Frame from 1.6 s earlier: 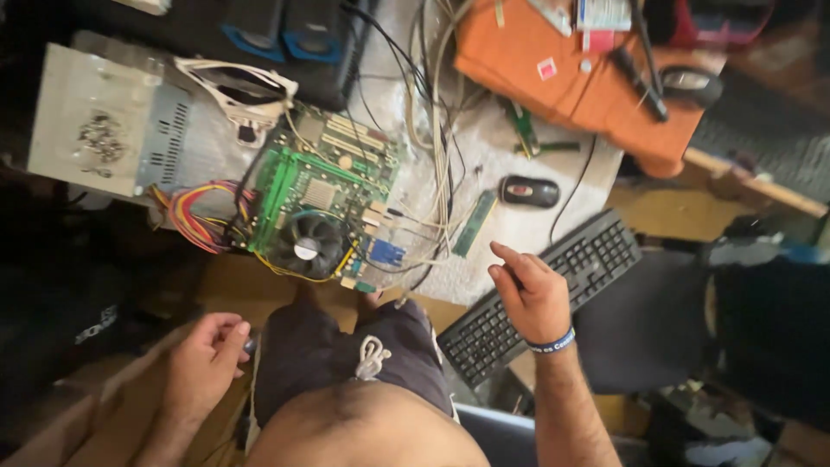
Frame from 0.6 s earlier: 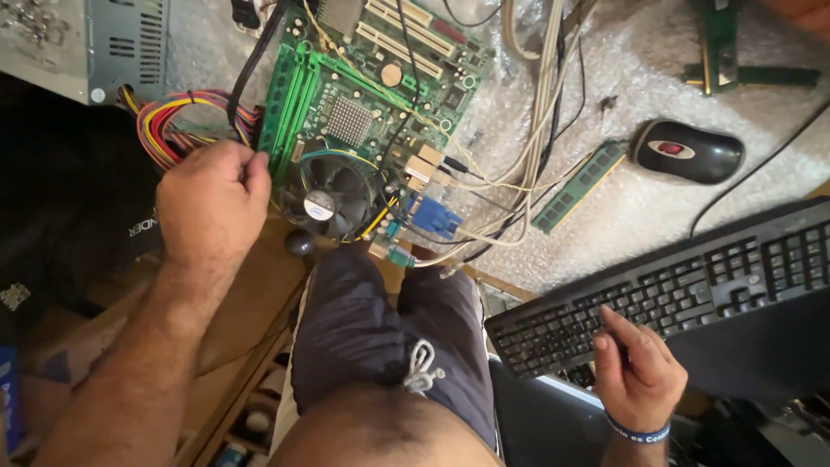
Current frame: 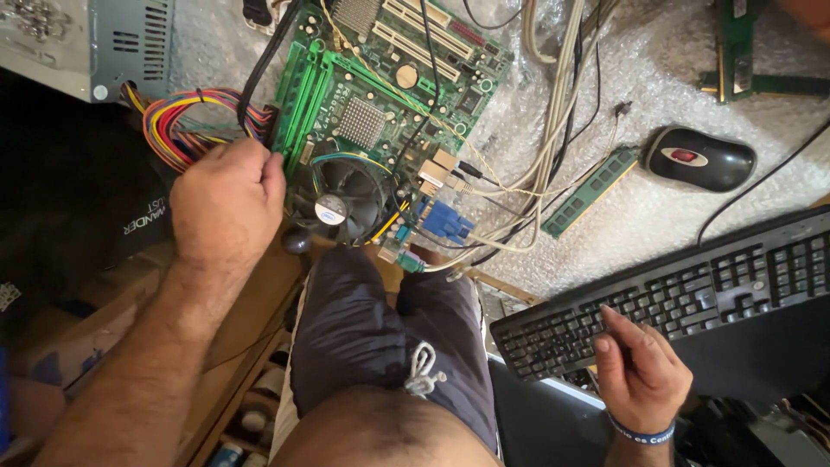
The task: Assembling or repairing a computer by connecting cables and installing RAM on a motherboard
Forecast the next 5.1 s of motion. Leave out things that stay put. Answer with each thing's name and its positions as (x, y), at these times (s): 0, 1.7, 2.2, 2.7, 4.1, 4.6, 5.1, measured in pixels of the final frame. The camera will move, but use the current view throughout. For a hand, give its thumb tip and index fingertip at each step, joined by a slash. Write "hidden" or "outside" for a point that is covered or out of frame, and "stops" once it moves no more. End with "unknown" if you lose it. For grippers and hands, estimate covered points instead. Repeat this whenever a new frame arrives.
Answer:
left hand: (276, 159)/(255, 177) (276, 139)/(254, 150) (284, 140)/(260, 150) (280, 151)/(271, 147) (195, 199)/(211, 210) (257, 166)/(251, 199) (252, 169)/(263, 196)

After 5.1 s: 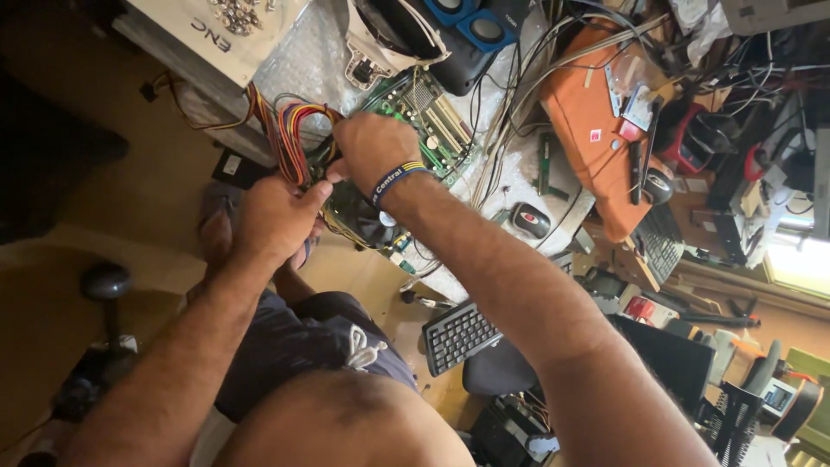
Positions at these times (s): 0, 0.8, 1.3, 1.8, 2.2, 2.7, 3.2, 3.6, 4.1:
left hand: (330, 185)/(316, 207) (258, 266)/(240, 250) (341, 173)/(332, 172) (341, 152)/(325, 148) (373, 155)/(361, 163) (245, 283)/(238, 269) (209, 297)/(201, 287) (140, 169)/(128, 153) (210, 87)/outside
right hand: (333, 175)/(349, 148) (487, 260)/(496, 267) (502, 312)/(502, 320) (506, 322)/(505, 329) (512, 312)/(513, 318) (506, 186)/(508, 187) (501, 181)/(506, 185) (520, 225)/(528, 222) (438, 353)/(444, 340)

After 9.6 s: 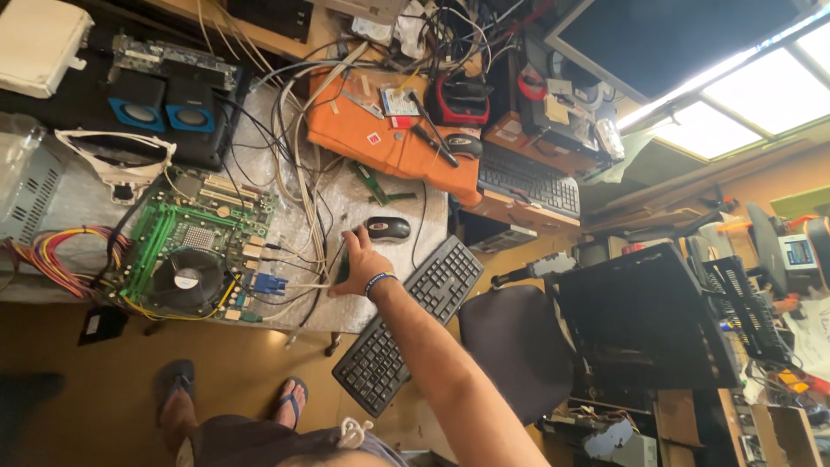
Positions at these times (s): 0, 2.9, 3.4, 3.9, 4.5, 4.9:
green RAM stick: (344, 267) (358, 295) (353, 296) hidden hidden hidden
right hand: (334, 297)/(344, 237) (342, 319)/(368, 270) (335, 316)/(367, 265) stops

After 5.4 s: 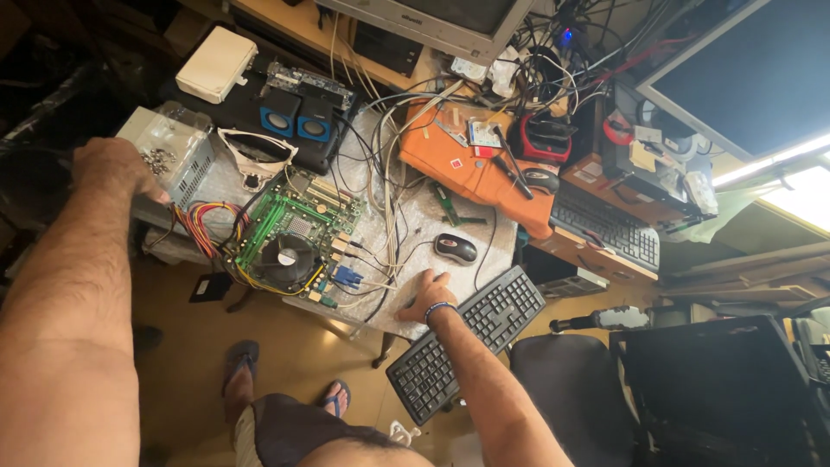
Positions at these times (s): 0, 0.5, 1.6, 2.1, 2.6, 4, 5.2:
left hand: (169, 206)/(115, 169) (169, 203)/(115, 162) (170, 202)/(115, 166) (169, 202)/(113, 167) (169, 202)/(115, 166) (168, 202)/(114, 166) (193, 320)/(193, 332)

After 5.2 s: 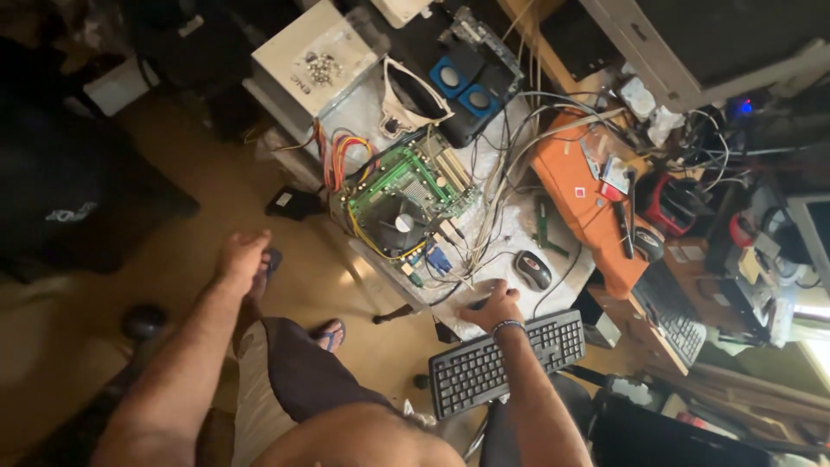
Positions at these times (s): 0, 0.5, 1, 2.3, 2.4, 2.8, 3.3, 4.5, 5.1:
black solid-state drive with white label: (293, 204) (293, 204) (293, 204) (299, 216) (300, 218) (262, 225) (206, 232) (300, 222) (300, 222)
left hand: (268, 231)/(262, 241) (288, 283)/(276, 278) (240, 291)/(227, 284) (286, 206)/(291, 224) (291, 202)/(293, 219) (260, 221)/(259, 228) (210, 232)/(191, 230) (260, 243)/(261, 237) (290, 247)/(271, 201)
right hand: (455, 316)/(497, 290) (462, 311)/(494, 287) (504, 278)/(514, 274) (503, 246)/(507, 243) (503, 246)/(507, 244) (502, 244)/(506, 240) (500, 237)/(502, 235) (494, 226)/(499, 232) (496, 237)/(499, 235)

